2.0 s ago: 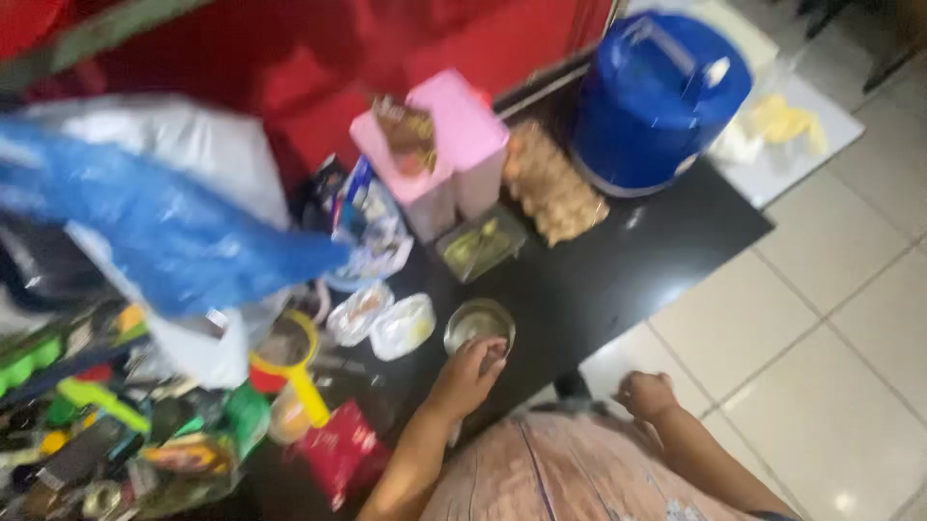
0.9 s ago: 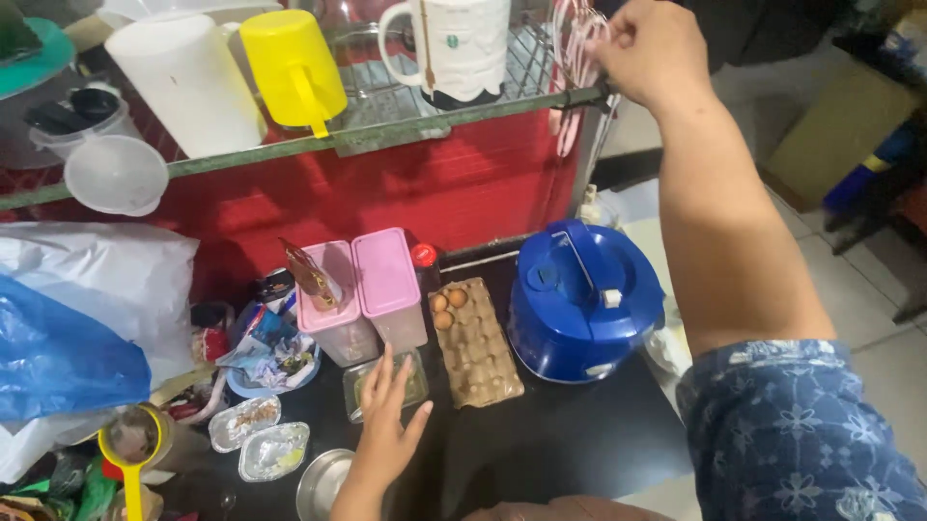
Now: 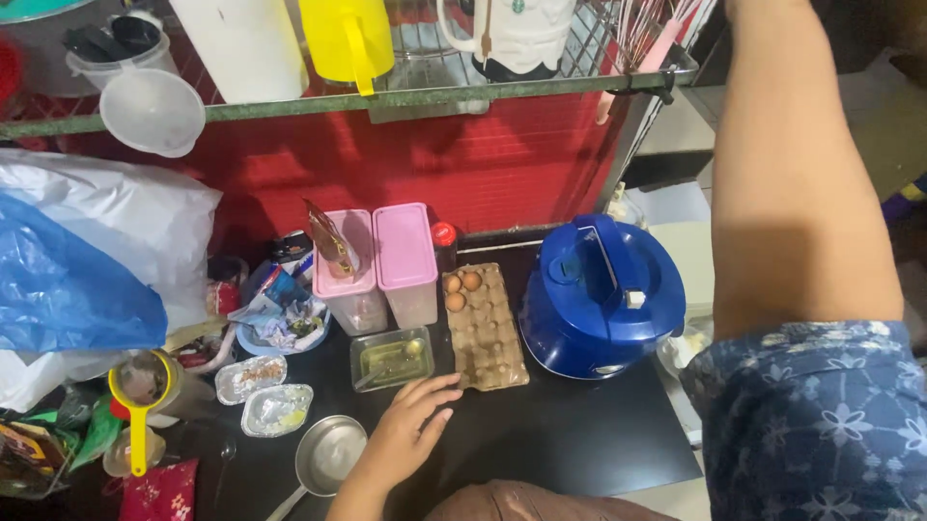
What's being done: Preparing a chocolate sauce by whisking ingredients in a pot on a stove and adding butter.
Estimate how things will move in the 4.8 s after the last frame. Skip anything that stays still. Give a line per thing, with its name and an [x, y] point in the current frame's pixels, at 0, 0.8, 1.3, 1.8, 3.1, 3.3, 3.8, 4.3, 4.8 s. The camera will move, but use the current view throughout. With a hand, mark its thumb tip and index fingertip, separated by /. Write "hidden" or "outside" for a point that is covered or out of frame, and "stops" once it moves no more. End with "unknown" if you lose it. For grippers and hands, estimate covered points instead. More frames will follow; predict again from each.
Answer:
small whisk with pink handle: [675, 26] [631, 84] [416, 473] [324, 459] [336, 447] [330, 449] [335, 436] [332, 438] [324, 459]
small steel saucepan: [332, 456] [332, 456] [332, 456] [310, 449] [300, 458] [294, 461] [279, 470] [267, 473] [261, 475]
left hand: [448, 415]/[456, 396] [440, 416]/[435, 378] [436, 482]/[418, 447] [261, 513]/[235, 495] [256, 517]/[246, 506] [252, 517]/[241, 501] outside/[238, 508] stops
right hand: [629, 39]/[634, 50] [526, 248]/[531, 253] [440, 458]/[427, 419] [357, 461]/[351, 447] [351, 450]/[355, 444] [344, 448]/[347, 442] [350, 439]/[354, 435] [347, 443]/[351, 437] [335, 461]/[355, 461]

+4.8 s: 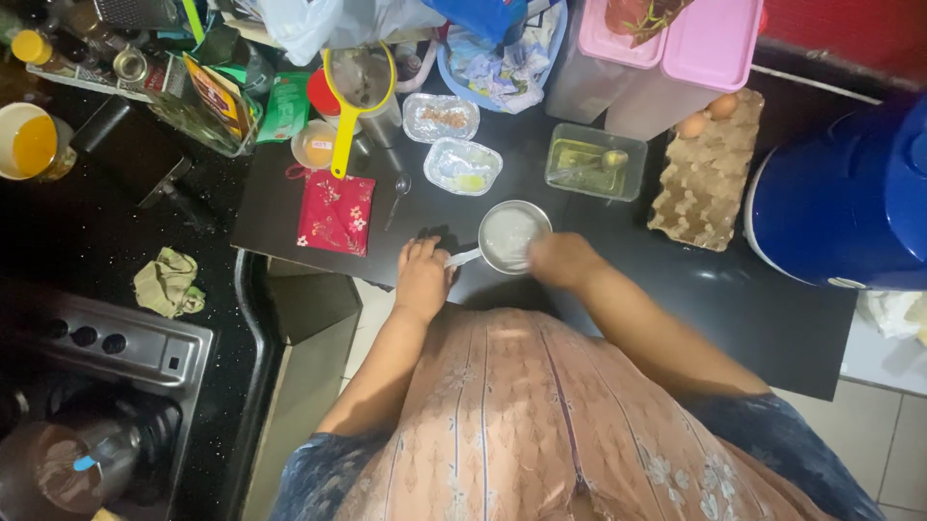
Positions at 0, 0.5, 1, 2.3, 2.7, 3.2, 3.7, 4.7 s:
small whisk with pink handle: [521, 249] [526, 231] [520, 253] [544, 234] [538, 234] [540, 237] [544, 228] [539, 259]
crumpled green cloth: [169, 284] [169, 284] [169, 284] [196, 290] [415, 230] [419, 181] [440, 198] [432, 240]
small steel saucepan: [514, 237] [513, 241] [522, 218] [522, 218] [522, 218] [522, 218] [522, 218] [527, 259]
left hand: [451, 271]/[448, 258] [453, 271]/[447, 259] [383, 255]/[368, 240] [202, 297]/[187, 301] [409, 251]/[404, 234] [421, 218]/[431, 202] [439, 238]/[448, 223] [460, 287]/[450, 286]
right hand: [530, 255]/[544, 262] [543, 250]/[541, 245] [533, 259]/[536, 255] [556, 242]/[552, 230] [551, 242]/[552, 234] [551, 243]/[550, 235] [558, 249]/[560, 247] [549, 275]/[551, 269]

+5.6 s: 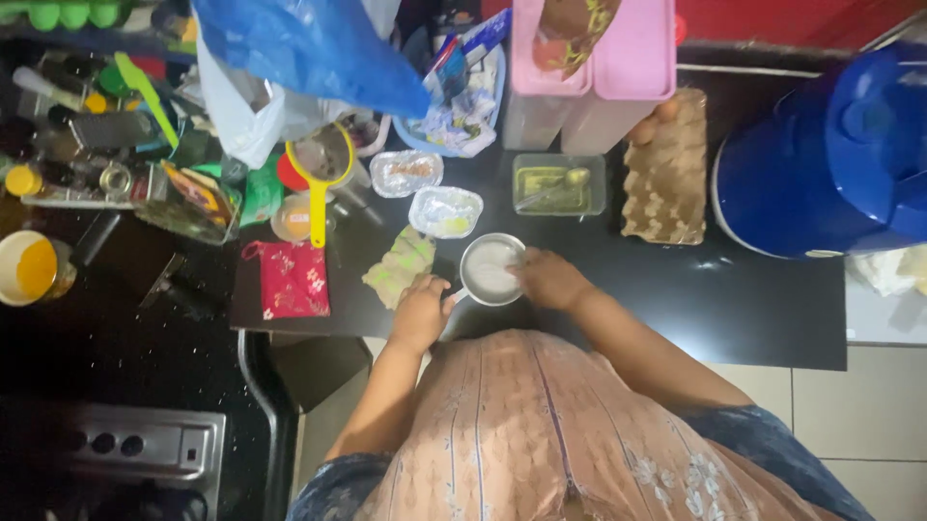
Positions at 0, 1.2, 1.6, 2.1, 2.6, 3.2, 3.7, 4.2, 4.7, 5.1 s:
small whisk with pink handle: [505, 268] hidden hidden hidden hidden hidden hidden hidden hidden [531, 156]
pink rectangular container lid: hidden [643, 51] [523, 222] [511, 229] [536, 210] [530, 217] [525, 215] [517, 215] [501, 214] [424, 206]
metal spoon: hidden hidden [615, 42] hidden hidden [614, 87] [634, 71] [644, 67] [640, 77] [564, 166]
small steel saucepan: [494, 269] [513, 185] stops
left hand: [453, 299]/[447, 287] [545, 246]/[529, 204] [540, 239]/[513, 201] [515, 236]/[509, 197] [529, 206]/[534, 178] [517, 215]/[527, 182] [507, 210]/[524, 179] [494, 209]/[519, 180] [459, 202]/[501, 175] [378, 206]/[424, 168]
right hand: [525, 278]/[513, 268] [654, 128]/[667, 126] [585, 274]/[580, 247] [635, 90]/[632, 80] [624, 79]/[622, 67] [632, 105]/[633, 104] [656, 91]/[653, 95] [670, 86]/[667, 88] [670, 99]/[670, 93] [604, 182]/[604, 176]

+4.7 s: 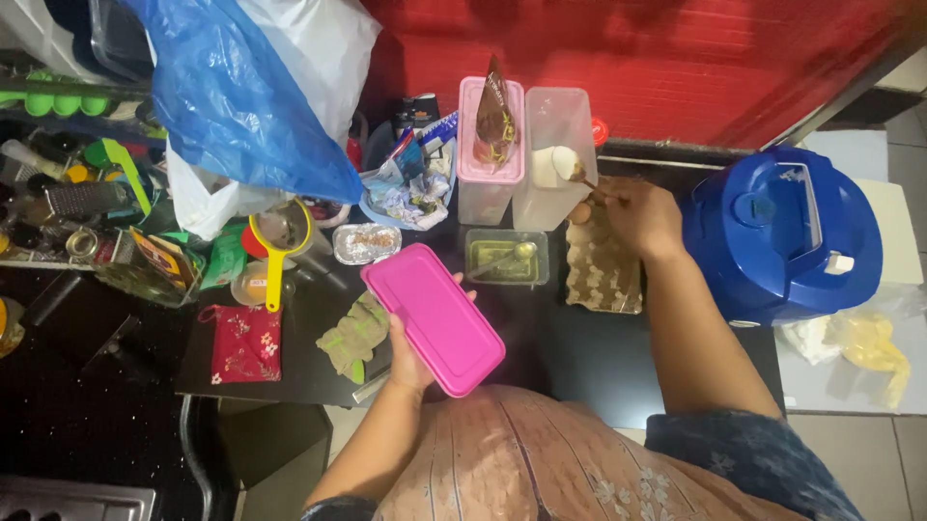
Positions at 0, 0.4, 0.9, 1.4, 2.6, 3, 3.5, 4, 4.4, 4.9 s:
pink rectangular container lid: [435, 318] [343, 317] [322, 335] [315, 341] [316, 348] [355, 341] [612, 162] [565, 148] [557, 122] [506, 175]
metal spoon: [579, 175] [502, 267] [461, 292] [465, 290] [602, 105] hidden hidden hidden hidden hidden
left hand: [386, 312]/[438, 272] [297, 316]/[357, 264] [277, 332]/[333, 269] [275, 339]/[334, 276] [275, 339]/[343, 271] [316, 328]/[383, 257] [416, 312]/[440, 260] [361, 346]/[378, 300] [353, 352]/[370, 306] [347, 335]/[352, 315]
right hand: [607, 199]/[608, 192] [542, 284]/[543, 276] [490, 307]/[488, 305] [497, 305]/[494, 300] [615, 144]/[626, 144] [476, 288]/[463, 273] [619, 189]/[628, 176] [533, 188]/[566, 137] [533, 166]/[572, 114] [529, 244]/[534, 241]

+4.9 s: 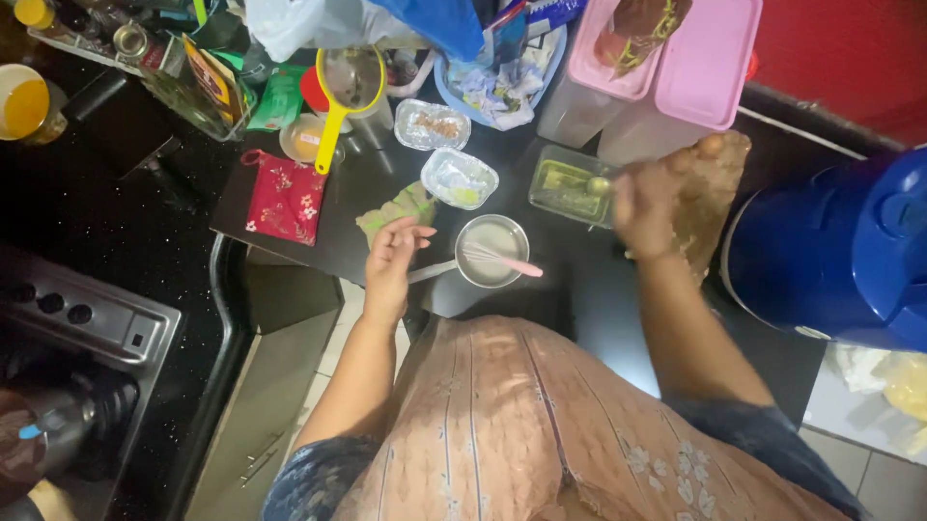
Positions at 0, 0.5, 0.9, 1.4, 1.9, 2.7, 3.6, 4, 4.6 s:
small whisk with pink handle: [507, 262] [489, 267] [465, 233] [440, 241] [432, 247] [433, 247] [453, 258] [444, 252] [482, 266]
left hand: [408, 237]/[414, 220] [472, 290]/[477, 261] [471, 236]/[468, 221] [448, 243]/[445, 229] [446, 247]/[445, 237] [445, 249]/[444, 237] [458, 254]/[459, 243] [451, 251]/[449, 234] [422, 260]/[421, 236]
right hand: [614, 183]/[620, 181] [499, 272]/[492, 259] [481, 237]/[475, 216] [489, 236]/[489, 234] [500, 232]/[501, 234] [512, 236]/[512, 231] [632, 394]/[630, 383] [587, 334]/[587, 315] [434, 307]/[416, 283]

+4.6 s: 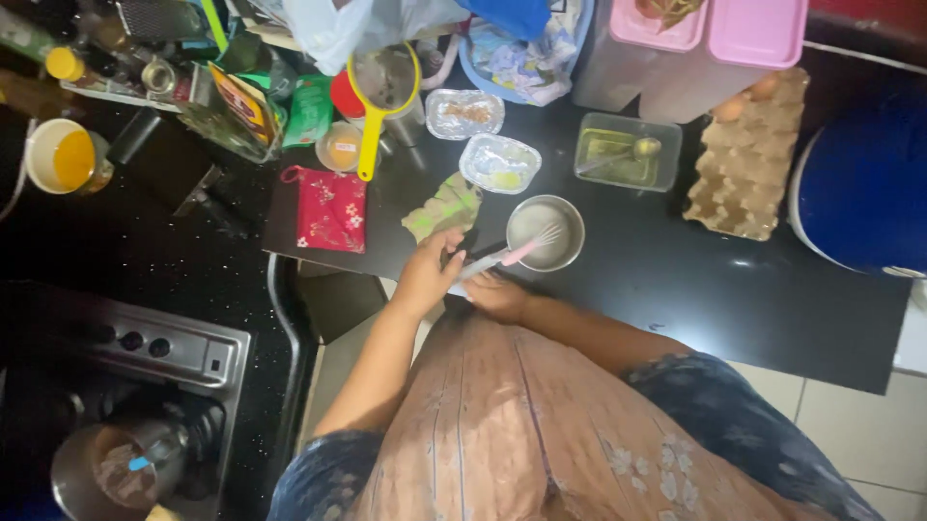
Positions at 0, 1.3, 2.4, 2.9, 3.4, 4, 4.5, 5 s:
small whisk with pink handle: [530, 246] [530, 246] [518, 254] [525, 273] [532, 275] [533, 252] stops
crumpled green cloth: [442, 211] [710, 321] [641, 277] stops
small steel saucepan: [545, 233] [545, 233] [509, 247] stops
left hand: [460, 255]/[458, 231] [463, 267]/[465, 252] [451, 282]/[443, 272] stops
right hand: [473, 301]/[454, 277] [690, 315]/[694, 317] [531, 246]/[530, 245] [536, 259]/[537, 258] [548, 258]/[545, 258] [546, 246]/[543, 245] stops

